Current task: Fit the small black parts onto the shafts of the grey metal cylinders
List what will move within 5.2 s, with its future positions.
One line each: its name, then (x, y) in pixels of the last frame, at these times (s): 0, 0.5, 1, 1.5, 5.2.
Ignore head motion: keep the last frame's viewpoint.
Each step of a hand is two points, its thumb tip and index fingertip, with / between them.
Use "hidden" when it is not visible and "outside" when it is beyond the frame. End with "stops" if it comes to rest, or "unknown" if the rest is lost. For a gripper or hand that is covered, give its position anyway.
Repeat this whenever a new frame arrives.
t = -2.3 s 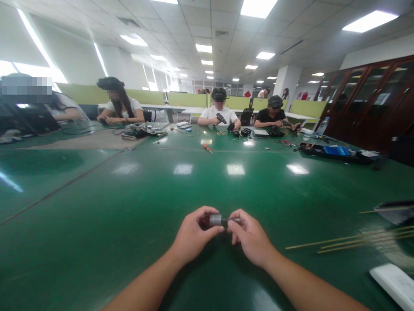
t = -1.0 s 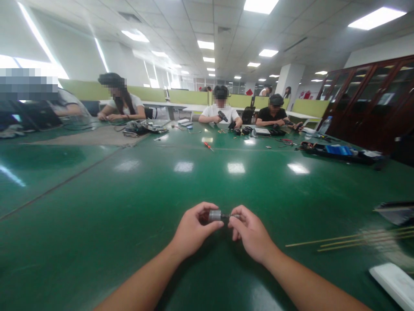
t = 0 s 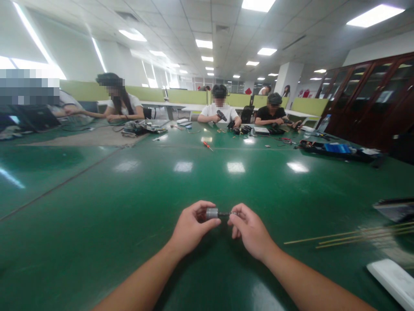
right hand: (230, 215)/(232, 218) (231, 214)/(232, 219) (231, 213)/(233, 217) (232, 212)/(233, 216) (227, 234)/(217, 222)

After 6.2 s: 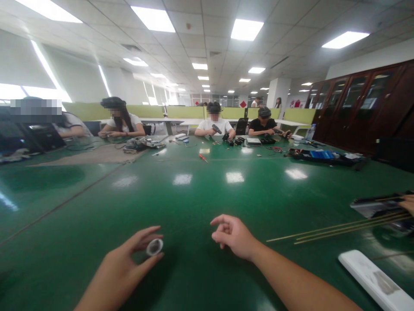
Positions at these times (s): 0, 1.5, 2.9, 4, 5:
right hand: (212, 236)/(211, 226) (212, 237)/(210, 235) (214, 235)/(210, 233) stops

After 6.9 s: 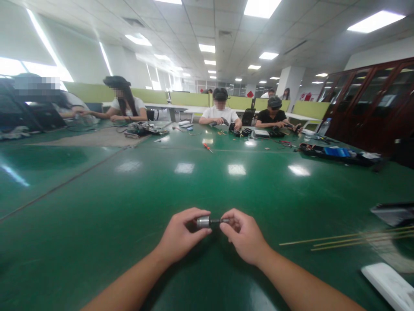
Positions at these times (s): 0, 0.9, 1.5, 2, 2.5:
grey metal cylinder with shaft: (204, 222) (203, 219) (203, 218) (203, 218) (199, 214)
left hand: (210, 229)/(211, 216) (209, 227)/(209, 213) (209, 227)/(209, 213) (209, 226)/(208, 213) (207, 219)/(204, 208)
right hand: (222, 225)/(221, 225) (223, 223)/(223, 223) (224, 222)/(224, 222) (225, 221)/(226, 222) (233, 212)/(232, 215)

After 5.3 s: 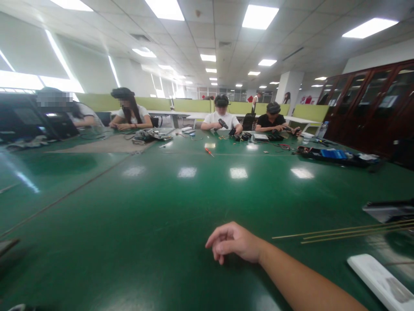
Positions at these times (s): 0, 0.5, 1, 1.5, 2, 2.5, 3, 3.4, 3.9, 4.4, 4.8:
grey metal cylinder with shaft: hidden hidden (146, 227) (209, 226) stops
right hand: (214, 253)/(207, 250) (215, 253)/(207, 250) (213, 248)/(209, 243) (220, 235)/(217, 215) (220, 234)/(217, 225) (218, 233)/(216, 229) (218, 232)/(217, 230) stops

